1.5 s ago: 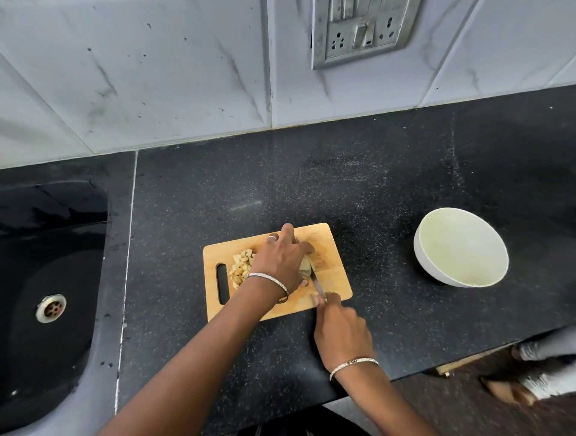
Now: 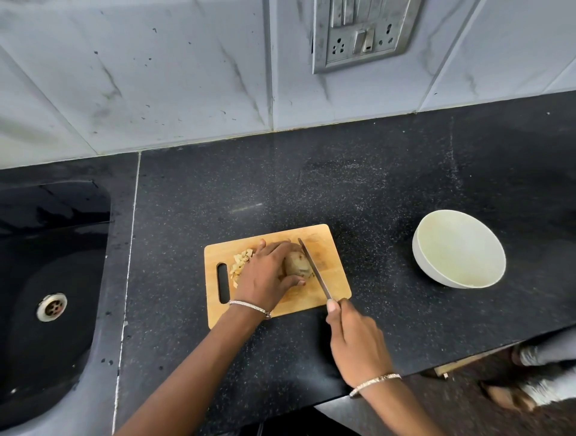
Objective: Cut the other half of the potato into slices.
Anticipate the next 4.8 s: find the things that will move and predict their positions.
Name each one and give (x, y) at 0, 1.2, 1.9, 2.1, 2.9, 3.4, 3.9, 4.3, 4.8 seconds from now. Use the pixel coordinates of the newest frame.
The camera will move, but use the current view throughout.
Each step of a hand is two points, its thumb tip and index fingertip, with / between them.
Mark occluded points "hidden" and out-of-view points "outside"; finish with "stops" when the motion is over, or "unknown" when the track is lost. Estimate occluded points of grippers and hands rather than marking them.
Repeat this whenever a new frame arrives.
kitchen knife: (322, 284) (314, 289) (315, 278) (314, 277) (313, 290) (313, 298) (320, 286) (306, 276) (319, 284)
left hand: (304, 278)/(298, 245) (303, 274)/(314, 244) (303, 278)/(289, 252) (301, 276)/(293, 250) (300, 274)/(290, 248) (297, 275)/(288, 250) stops
right hand: (330, 301)/(331, 318) (315, 301)/(321, 308) (323, 296)/(328, 315) (320, 293)/(325, 309) (312, 300)/(320, 303) (315, 313)/(325, 320) (327, 305)/(334, 319) (307, 285)/(314, 289) (326, 303)/(331, 315)

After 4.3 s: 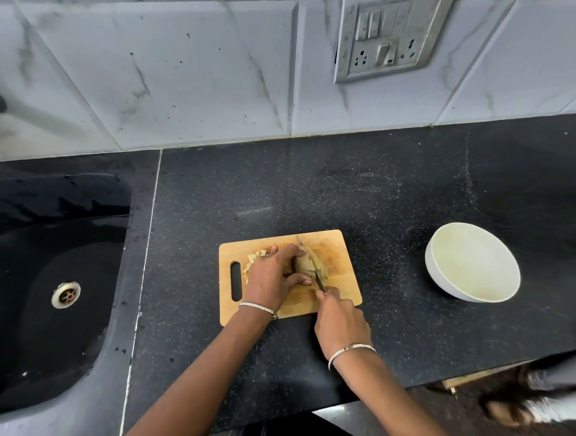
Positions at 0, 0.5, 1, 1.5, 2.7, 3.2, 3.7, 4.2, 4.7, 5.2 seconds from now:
kitchen knife: (319, 280) (332, 288) (317, 276) (315, 275) (344, 320) (317, 277) (309, 265) (306, 269) (316, 295) (337, 316)
right hand: (320, 289)/(326, 293) (339, 306)/(343, 320) (319, 288)/(326, 292) (319, 287)/(326, 289) (352, 335)/(360, 348) (321, 291)/(327, 298) (310, 276)/(318, 280) (308, 278)/(317, 283) (317, 304)/(327, 305) (346, 333)/(350, 343)

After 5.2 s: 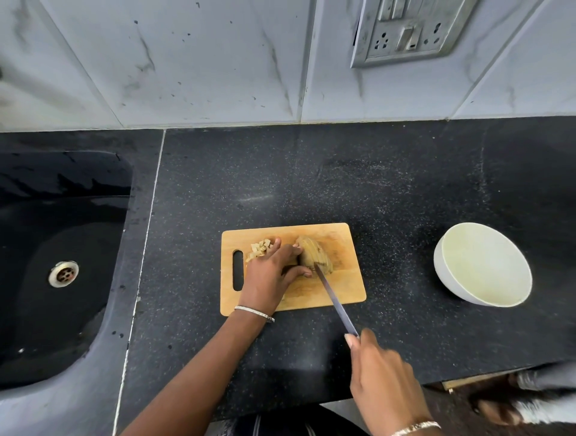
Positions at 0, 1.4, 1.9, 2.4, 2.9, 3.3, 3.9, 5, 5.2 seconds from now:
kitchen knife: (342, 313) (317, 274) (314, 276) (315, 284) (340, 313) (372, 286) (375, 303) (349, 277) (350, 279)
potato half: (313, 255) (315, 256) (316, 256) (315, 256) (314, 254) (314, 256) (317, 260) (322, 258) (323, 262)
left hand: (309, 269)/(297, 253) (304, 269)/(298, 259) (301, 269)/(298, 259) (303, 270)/(297, 260) (306, 271)/(296, 256) (292, 250)/(323, 226) (306, 266)/(332, 250) (338, 278)/(315, 230) (331, 281)/(335, 242)
right hand: (351, 331)/(353, 341) (320, 289)/(326, 290) (314, 288)/(321, 289) (316, 296)/(323, 296) (345, 329)/(351, 342) (378, 313)/(378, 329) (382, 324)/(378, 344) (354, 293)/(353, 310) (354, 294)/(352, 309)

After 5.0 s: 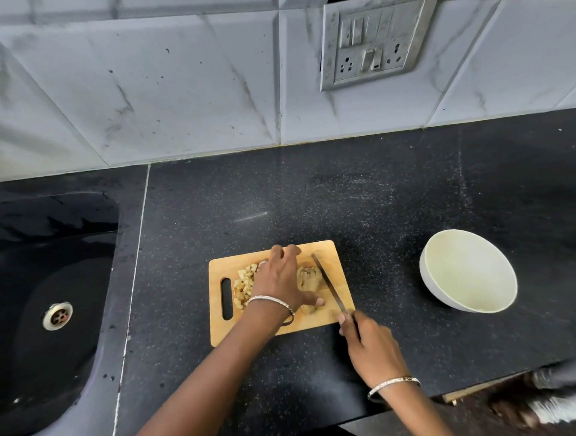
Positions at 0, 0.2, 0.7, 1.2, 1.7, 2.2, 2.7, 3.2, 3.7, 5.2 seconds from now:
kitchen knife: (336, 296) (337, 298) (334, 290) (331, 291) (325, 286) (324, 287) (329, 308) (338, 331) (368, 340) (346, 307)
potato half: (308, 280) (309, 284) (310, 287) (312, 290) (312, 291) (311, 287) (315, 288) (314, 289) (312, 294) (312, 282)
left hand: (325, 299)/(299, 251) (318, 302)/(319, 262) (326, 293)/(317, 263) (326, 291)/(316, 265) (323, 289)/(316, 264) (320, 288)/(316, 267) (320, 293)/(316, 270) (322, 292)/(315, 271) (313, 280)/(316, 254) (283, 276)/(305, 256)
right hand: (342, 312)/(343, 329) (342, 313)/(342, 329) (342, 305)/(339, 323) (336, 304)/(335, 327) (328, 300)/(329, 314) (325, 303)/(327, 313) (330, 319)/(336, 321) (340, 348)/(345, 364) (384, 370)/(384, 386) (349, 328)/(354, 345)

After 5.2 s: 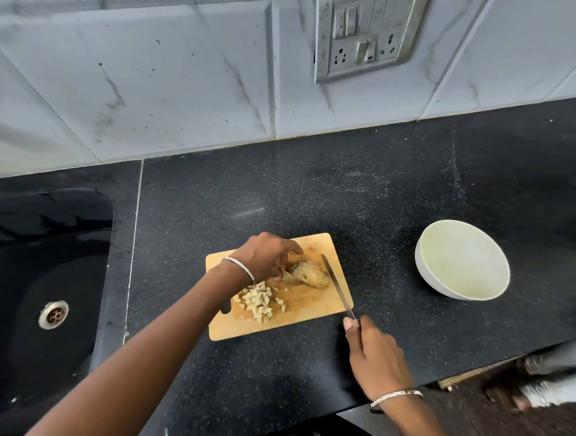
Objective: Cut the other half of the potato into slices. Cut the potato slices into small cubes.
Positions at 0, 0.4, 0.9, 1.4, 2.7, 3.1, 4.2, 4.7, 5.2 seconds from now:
kitchen knife: (343, 298) (336, 294) (340, 295) (337, 283) (336, 285) (335, 284) (336, 300) (334, 291) (326, 280)
left hand: (280, 269)/(302, 249) (288, 276)/(306, 252) (303, 287)/(318, 256) (312, 285)/(307, 248) (310, 284)/(316, 254) (308, 293)/(314, 260) (311, 286)/(315, 255) (307, 287)/(310, 265) (307, 288)/(308, 267)
right hand: (346, 319)/(352, 335) (324, 312)/(341, 323) (341, 310)/(348, 327) (342, 298)/(348, 313) (340, 301)/(346, 317) (339, 300)/(344, 308) (340, 315)/(347, 323) (338, 309)/(346, 322) (328, 295)/(334, 300)

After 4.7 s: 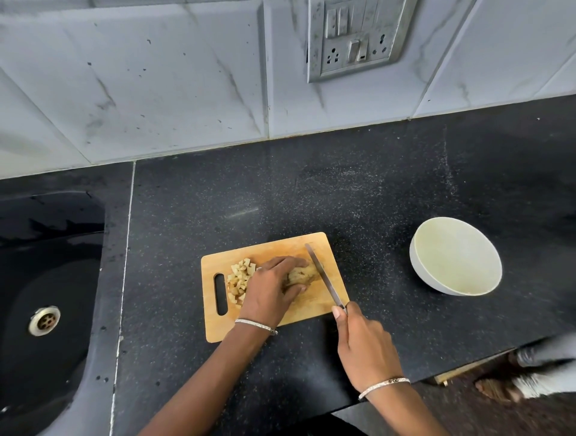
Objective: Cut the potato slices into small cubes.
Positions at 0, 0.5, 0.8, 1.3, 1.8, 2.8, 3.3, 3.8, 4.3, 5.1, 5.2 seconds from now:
kitchen knife: (331, 289) (323, 279) (326, 289) (326, 297) (323, 289) (323, 291) (325, 296) (332, 305) (362, 317) (327, 292) (326, 292)
left hand: (304, 286)/(306, 264) (303, 287)/(305, 266) (304, 286)/(304, 267) (304, 285)/(304, 266) (301, 286)/(301, 266) (312, 286)/(325, 263) (316, 279)/(323, 264) (315, 278)/(322, 262) (320, 274)/(314, 252) (299, 287)/(294, 260) (299, 285)/(297, 260)
right hand: (335, 307)/(344, 320) (325, 293)/(331, 298) (327, 304)/(334, 302) (329, 311)/(335, 317) (326, 301)/(331, 329) (325, 303)/(331, 312) (324, 306)/(332, 314) (336, 321)/(345, 336) (370, 339)/(385, 363) (332, 310)/(340, 327) (332, 309)/(340, 326)

